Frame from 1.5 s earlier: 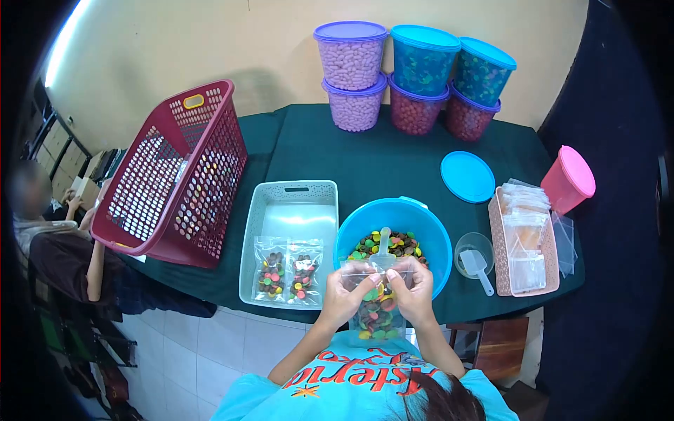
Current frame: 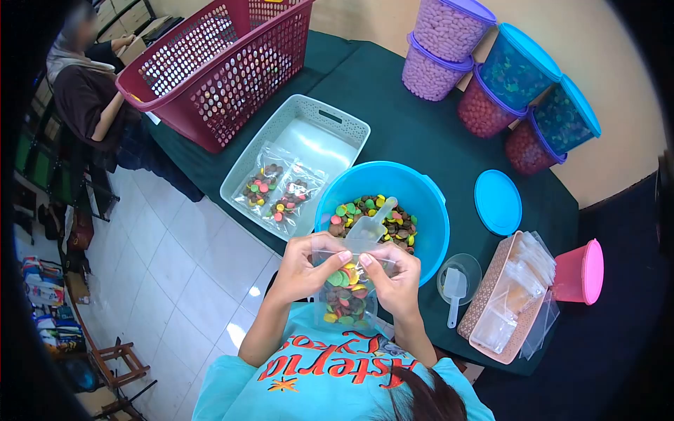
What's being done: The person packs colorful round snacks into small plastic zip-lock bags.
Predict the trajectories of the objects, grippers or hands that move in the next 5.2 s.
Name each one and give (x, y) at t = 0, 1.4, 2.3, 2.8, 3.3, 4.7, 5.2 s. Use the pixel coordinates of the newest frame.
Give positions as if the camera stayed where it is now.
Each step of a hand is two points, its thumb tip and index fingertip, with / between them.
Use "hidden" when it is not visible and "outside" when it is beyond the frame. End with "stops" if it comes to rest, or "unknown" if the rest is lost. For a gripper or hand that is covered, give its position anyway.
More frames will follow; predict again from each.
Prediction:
clear zip-lock bag of colorful snacks: (347, 292) (277, 215) (290, 187) (303, 184) (303, 186) (297, 233) (297, 233)
left hand: (347, 257)/(346, 257) (275, 218)/(282, 197) (256, 193)/(273, 176) (255, 220)/(274, 205) (258, 212)/(275, 193) (339, 419)/(349, 418) outside
right hand: (363, 259)/(362, 256) (339, 219)/(341, 200) (278, 203)/(306, 187) (280, 201)/(307, 186) (282, 203)/(305, 189) (341, 413)/(348, 413) (399, 420)/(405, 413)

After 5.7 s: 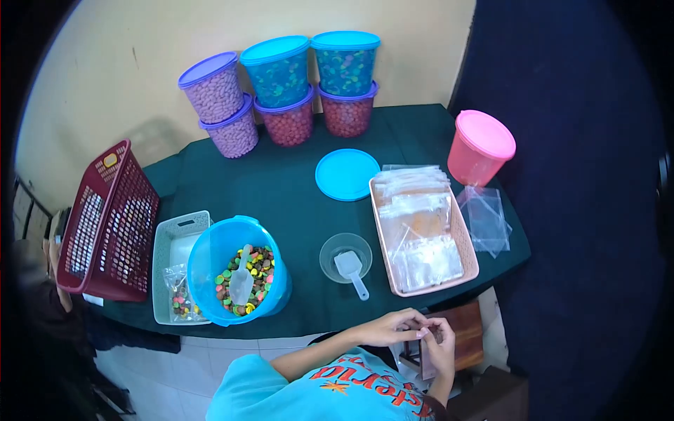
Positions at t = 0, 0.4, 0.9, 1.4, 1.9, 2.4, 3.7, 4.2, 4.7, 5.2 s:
clear zip-lock bag: hidden hidden (419, 252) (425, 242) (380, 304) (243, 359) (165, 335) (163, 303) (172, 296) (171, 313)
left hand: (421, 335)/(428, 325) (427, 300)/(421, 281) (421, 290)/(414, 277) (393, 273)/(382, 257) (363, 327)/(360, 318) (265, 403)/(260, 403) (161, 344)/(143, 326) (147, 310)/(145, 302) (154, 315)/(133, 268) (172, 330)/(171, 302)
right hand: (422, 329)/(425, 324) (437, 267)/(440, 252) (426, 263)/(423, 243) (434, 226)/(433, 226) (392, 284)/(386, 280) (276, 413)/(254, 398) (194, 325)/(174, 324) (184, 292)/(177, 289) (181, 297)/(178, 290) (184, 314)/(185, 312)

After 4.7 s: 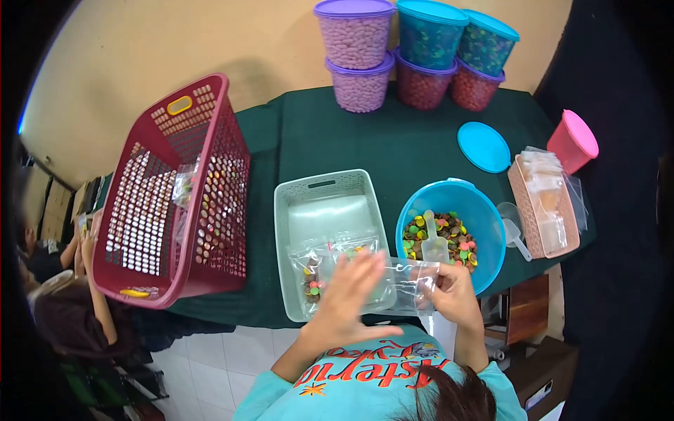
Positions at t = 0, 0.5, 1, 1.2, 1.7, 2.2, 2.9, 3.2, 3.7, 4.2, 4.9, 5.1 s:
clear zip-lock bag: (398, 286) (404, 311) (421, 301) (426, 295) (439, 299) (444, 295) (427, 296) (419, 285) (391, 272) (427, 308) (432, 312) (433, 313)
large translucent plastic scoop: (434, 244) (434, 244) (434, 244) (433, 255) (437, 248) (439, 228) (474, 251) (468, 230) (430, 214) (420, 220) (420, 253) (436, 264)
left hand: (398, 322)/(374, 260) (407, 333)/(426, 294) (423, 325)/(426, 270) (435, 321)/(428, 266) (461, 317)/(430, 273) (463, 316)/(432, 274) (435, 328)/(434, 271) (422, 316)/(426, 259) (401, 296)/(389, 243) (434, 335)/(427, 284) unknown
right hand: (421, 283)/(412, 276) (428, 304)/(429, 302) (455, 257)/(452, 252) (442, 250)/(430, 237) (454, 236)/(444, 227) (447, 218)/(442, 215) (487, 250)/(482, 247) (487, 230)/(480, 217) (449, 215)/(440, 202) (435, 213)/(429, 210) (435, 242)/(422, 241) (450, 251)/(439, 255)

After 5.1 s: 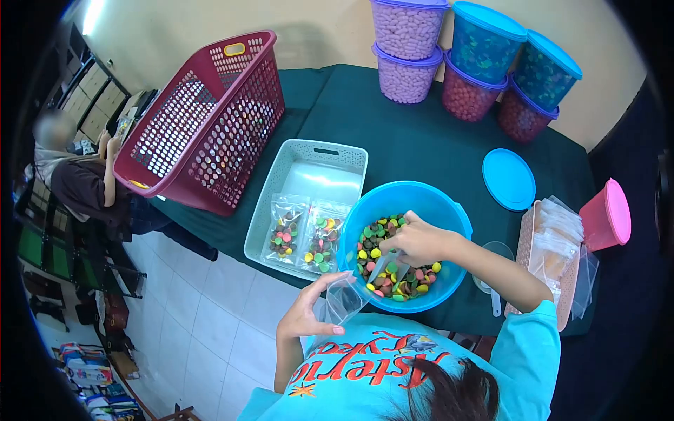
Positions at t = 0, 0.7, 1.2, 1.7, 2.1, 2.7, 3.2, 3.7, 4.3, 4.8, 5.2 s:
clear zip-lock bag: (340, 301) (324, 261) (350, 250) (356, 263) (326, 259) (346, 291) (341, 282) (319, 249) (348, 246) (362, 257) (361, 261)
large translucent plastic scoop: (389, 265) (400, 265) (392, 240) (358, 248) (406, 225) (405, 231) (403, 256) (389, 259) (400, 228) (376, 226) (403, 239)
left hand: (344, 337)/(346, 271) (323, 299)/(332, 234) (347, 284)/(354, 228) (359, 295)/(366, 229) (337, 285)/(326, 228) (361, 325)/(338, 256) (349, 320)/(340, 249) (324, 288)/(320, 218) (348, 279)/(347, 221) (373, 282)/(358, 225) (384, 292)/(361, 237)
right hand: (404, 258)/(391, 256) (413, 258)/(407, 250) (428, 233)/(424, 223) (393, 261)/(391, 239) (438, 236)/(436, 217) (419, 235)/(413, 223) (424, 260)/(409, 248) (406, 258)/(407, 251) (434, 219)/(435, 223) (419, 231)/(422, 225) (430, 217)/(429, 218)

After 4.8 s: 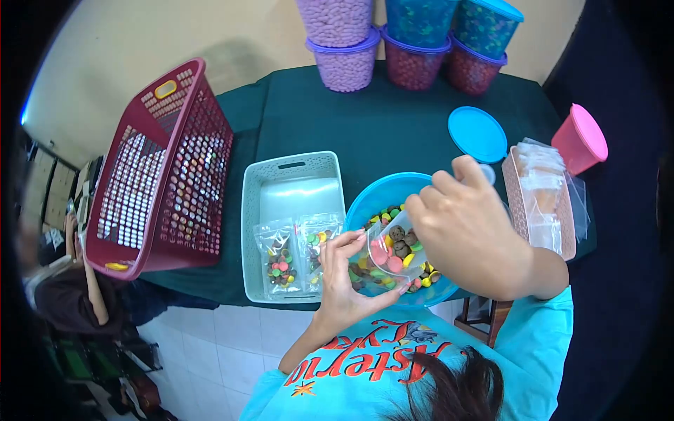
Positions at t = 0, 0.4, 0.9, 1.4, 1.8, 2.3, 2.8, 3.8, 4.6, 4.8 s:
clear zip-lock bag: (379, 267) (380, 272) (386, 270) (369, 263) (387, 247) (401, 260) (407, 262) (384, 258) (448, 268) (457, 279)
large translucent plastic scoop: (401, 242) (425, 236) (428, 238) (445, 221) (432, 253) stops
left hand: (397, 286)/(365, 238) (412, 292)/(373, 249) (406, 299)/(373, 250) (382, 297)/(356, 235) (400, 278)/(370, 212) (374, 238)/(382, 234) (386, 250)/(379, 235) (396, 273)/(387, 223) (373, 257)/(368, 232) (348, 257)/(345, 238)
right hand: (433, 225)/(435, 218) (437, 206)/(433, 206) (446, 210)/(448, 204) (468, 208)/(471, 202) (403, 279)/(402, 275) (430, 232)/(424, 238) (429, 229)/(422, 233) (381, 292)/(398, 240) (450, 296)/(463, 244) (464, 296)/(463, 247)

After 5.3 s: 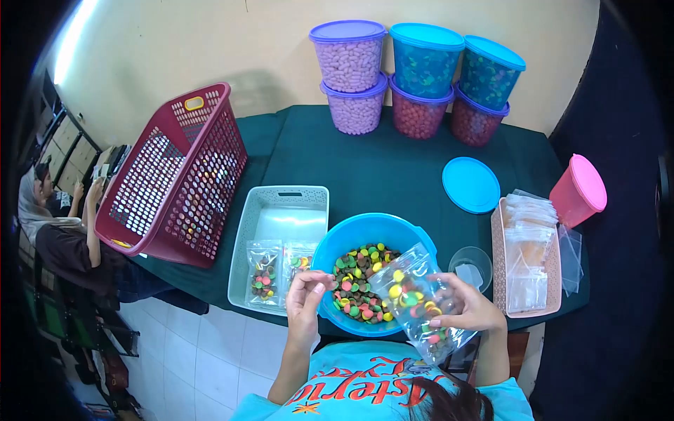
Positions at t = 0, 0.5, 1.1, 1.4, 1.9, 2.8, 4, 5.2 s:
clear zip-lock bag: (421, 303) (374, 283) (331, 299) (331, 301) (344, 312) (348, 350) (216, 371) (201, 304)
left hand: (319, 286)/(323, 276) (336, 271)/(345, 247) (313, 269)/(324, 269) (316, 266)/(324, 268) (331, 286)/(338, 278) (334, 342)/(342, 333) (213, 370)/(214, 367) (186, 303)/(184, 302)
right hand: (431, 329)/(426, 284) (372, 321)/(395, 274) (364, 281)/(355, 270) (361, 288)/(350, 280) (377, 300)/(362, 291) (345, 340)/(348, 324) (222, 370)/(217, 367) (214, 316)/(212, 295)

